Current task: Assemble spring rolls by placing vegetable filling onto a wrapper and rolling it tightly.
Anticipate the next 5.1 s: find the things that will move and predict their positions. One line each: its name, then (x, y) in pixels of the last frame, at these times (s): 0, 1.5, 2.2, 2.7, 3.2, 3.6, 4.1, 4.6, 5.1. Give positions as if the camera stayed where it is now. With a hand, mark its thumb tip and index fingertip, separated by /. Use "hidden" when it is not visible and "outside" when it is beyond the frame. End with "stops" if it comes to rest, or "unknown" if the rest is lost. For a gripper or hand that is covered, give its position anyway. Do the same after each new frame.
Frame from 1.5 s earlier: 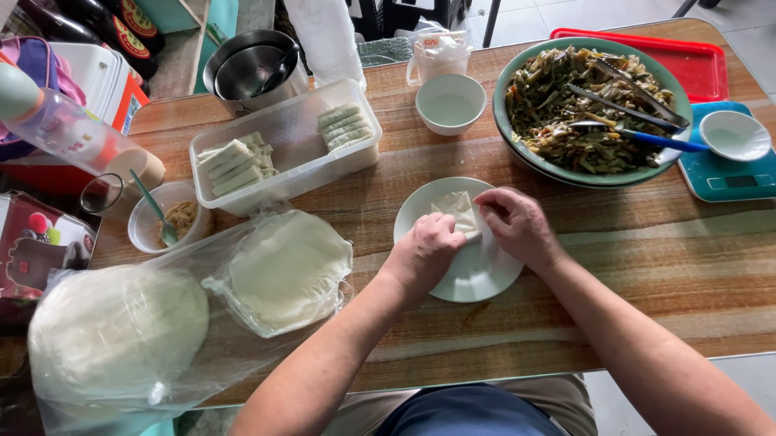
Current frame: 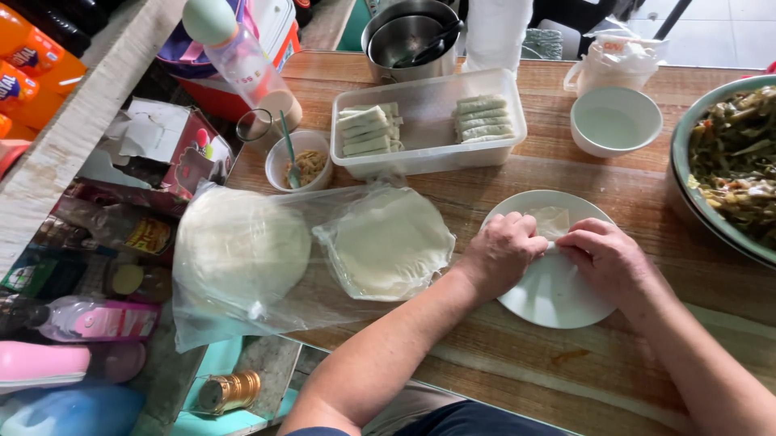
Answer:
small spring roll: (548, 235) (574, 228) (570, 243) (565, 242) (566, 240) (564, 233) (568, 230) stops
left hand: (538, 254)/(539, 251) (531, 239)/(536, 240) (542, 247)/(541, 243) (522, 241)/(526, 243) (536, 239)/(541, 243) (527, 235)/(534, 237) (534, 236)/(536, 239) (530, 231)/(533, 231) (531, 231)/(525, 232)
right hand: (563, 253)/(560, 243) (566, 239)/(556, 230) (560, 253)/(558, 244) (565, 249)/(558, 241) (562, 246)/(555, 237) (558, 241)/(555, 231) (560, 240)/(555, 219) (564, 230)/(556, 223) (561, 233)/(552, 216)

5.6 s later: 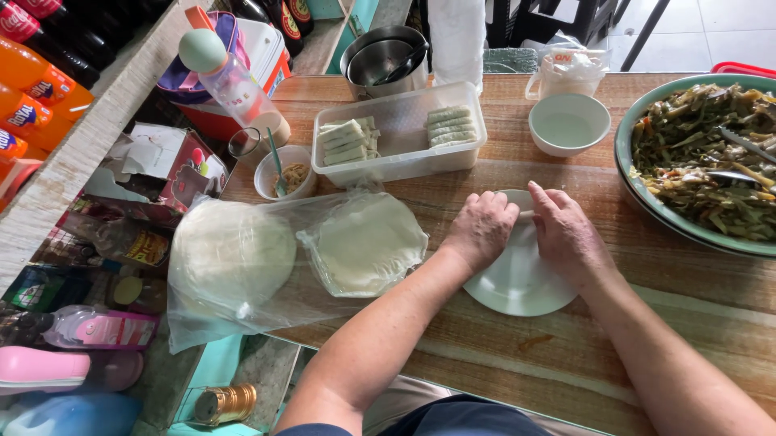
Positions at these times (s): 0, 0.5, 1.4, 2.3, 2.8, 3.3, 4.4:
small spring roll: (523, 214) (512, 227) (380, 142) (387, 135) (398, 131) stops
thin white spring roll wrapper: (367, 243) (367, 243) (367, 243) (379, 240) (405, 243) (521, 199) (538, 242)
left hand: (507, 220)/(505, 218) (503, 229)/(502, 224) (337, 185)/(327, 159) (388, 279)/(371, 247) (415, 225)/(414, 223) (477, 191)/(477, 180) (524, 251)/(525, 229)
right hand: (536, 216)/(530, 184) (521, 243)/(511, 217) (407, 125)/(406, 117) (409, 121)/(417, 121) (435, 236)/(419, 193) (544, 170)/(545, 165) outside

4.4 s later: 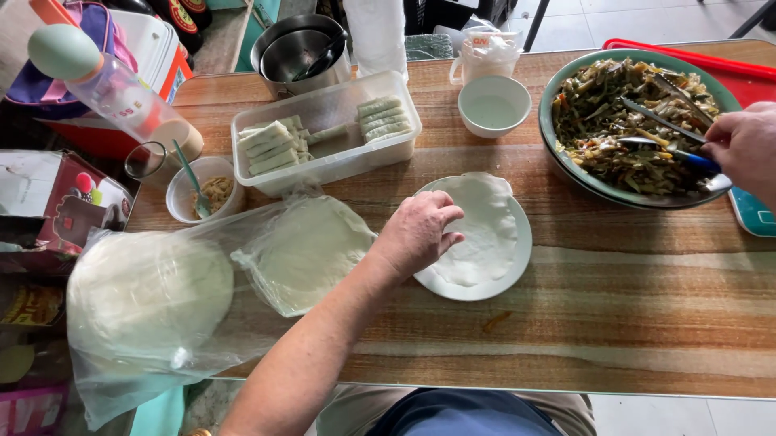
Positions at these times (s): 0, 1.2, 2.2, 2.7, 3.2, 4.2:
metal tongs: (674, 113) (634, 81) (631, 119) (627, 121) (618, 126) (581, 138)
portion of vegetable filling: hidden hidden hidden hidden (598, 113) (465, 260)
left hand: (461, 240)/(459, 219) (452, 237)/(451, 221) (450, 237)/(449, 223) (444, 227)/(445, 215) (447, 238)/(447, 225) (439, 235)/(439, 226)
right hand: (704, 143)/(709, 144) (681, 78)/(678, 69) (667, 120)/(666, 113) unknown

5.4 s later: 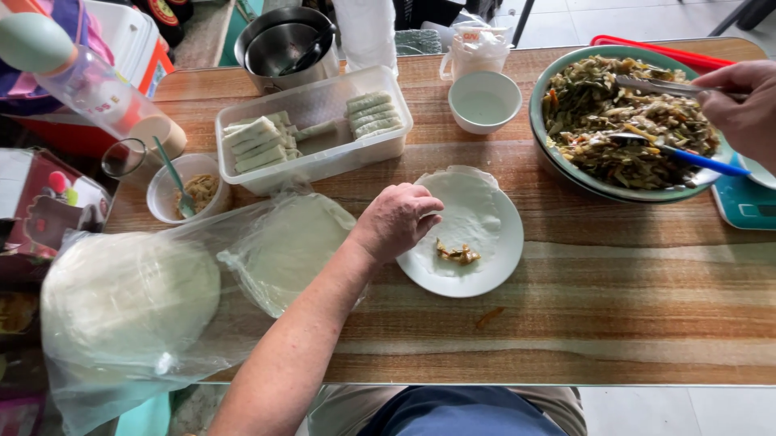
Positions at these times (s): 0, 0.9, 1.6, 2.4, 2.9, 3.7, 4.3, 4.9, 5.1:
thin white spring roll wrapper: (460, 220) (460, 220) (460, 220) (460, 220) (460, 220) (460, 220) (460, 220) (460, 220) (470, 200)
metal tongs: (677, 88) (520, 233) (517, 245) (530, 233) (532, 230) (527, 236) (526, 235) (612, 151) (670, 111)
round white plate: (458, 236) (458, 236) (458, 236) (458, 236) (458, 236) (458, 236) (458, 236) (458, 236) (457, 210)
portion of vegetable filling: (457, 253) (463, 249) (474, 248) (457, 250) (457, 250) (457, 250) (457, 250) (457, 250) (446, 227)
left hand: (439, 220)/(438, 213) (445, 243)/(446, 228) (469, 267)/(466, 249) (429, 243)/(447, 239) (440, 248)/(451, 236) (441, 248)/(444, 227) (435, 246)/(439, 230) (432, 220)/(434, 212) (453, 187)/(447, 183)
right hand: (705, 91)/(698, 89) (543, 240)/(528, 229) (553, 248)/(531, 234) (559, 238)/(543, 227) (562, 237)/(546, 224) (556, 240)/(536, 228) (552, 240)/(538, 227) (646, 164)/(635, 151) (698, 118)/(699, 101)

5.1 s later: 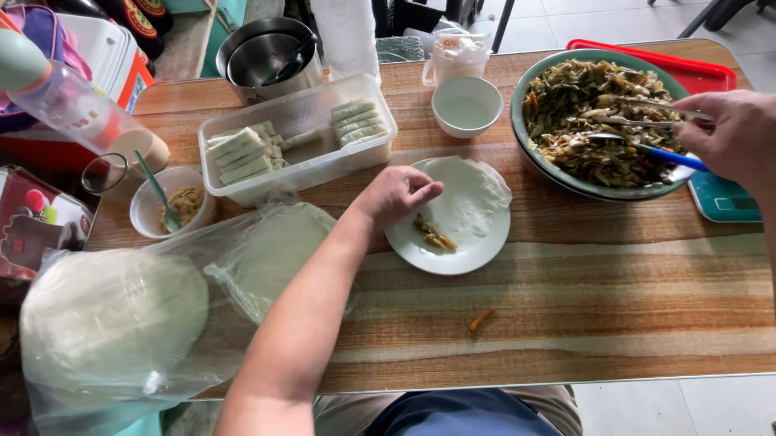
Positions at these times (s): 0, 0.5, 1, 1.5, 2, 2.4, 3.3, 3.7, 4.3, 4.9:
thin white spring roll wrapper: (458, 206) (466, 200) (472, 208) (480, 221) (477, 218) (478, 220) (473, 230) (478, 233) (483, 237) (487, 232)
round white plate: (446, 216) (456, 208) (461, 215) (467, 224) stops
portion of vegetable filling: (434, 234) (444, 221) (438, 226) (434, 229) (434, 229) (434, 229) (434, 229) (434, 229) hidden hidden
left hand: (442, 192)/(437, 188) (415, 228)/(412, 224) (411, 239)/(414, 230) (417, 243)/(423, 241) (415, 247)/(424, 243) (410, 235)/(416, 230) (442, 222)/(457, 189) (446, 236)/(456, 212) (472, 234)/(468, 213) (468, 222)/(467, 211)
right hand: (679, 118)/(680, 102) (656, 130)/(659, 111) (498, 273)/(480, 249) (471, 243)/(454, 236) (466, 247)/(451, 241) (464, 233)/(447, 230) (474, 216)/(473, 208) (494, 211)/(480, 195) (527, 233)/(490, 205) (502, 197)/(507, 191)

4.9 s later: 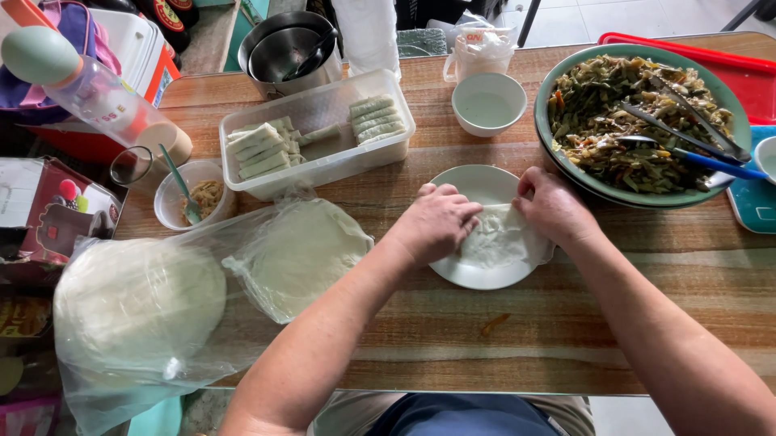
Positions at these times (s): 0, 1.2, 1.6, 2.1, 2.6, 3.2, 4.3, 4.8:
thin white spring roll wrapper: (497, 236) (487, 223) (486, 221) (482, 224) (483, 224) (491, 223) (472, 220) (461, 248)
round white plate: (480, 228) (480, 228) (480, 228) (480, 228) (480, 228) (480, 228) (456, 248) (465, 259)
portion of vegetable filling: hidden (452, 242) hidden hidden hidden hidden hidden (456, 286)
left hand: (478, 225)/(478, 214) (468, 256)/(465, 227) (470, 247)/(462, 241) (465, 224)/(458, 222) (474, 248)/(473, 222) (471, 236)/(474, 221) (461, 261)/(458, 253) (436, 244)/(452, 231)
right hand: (514, 200)/(520, 194) (504, 246)/(506, 243) (504, 234)/(503, 231) (504, 234)/(493, 217) (502, 230)/(489, 217) (532, 240)/(519, 217) (488, 203)/(465, 164) (463, 197)/(474, 163)

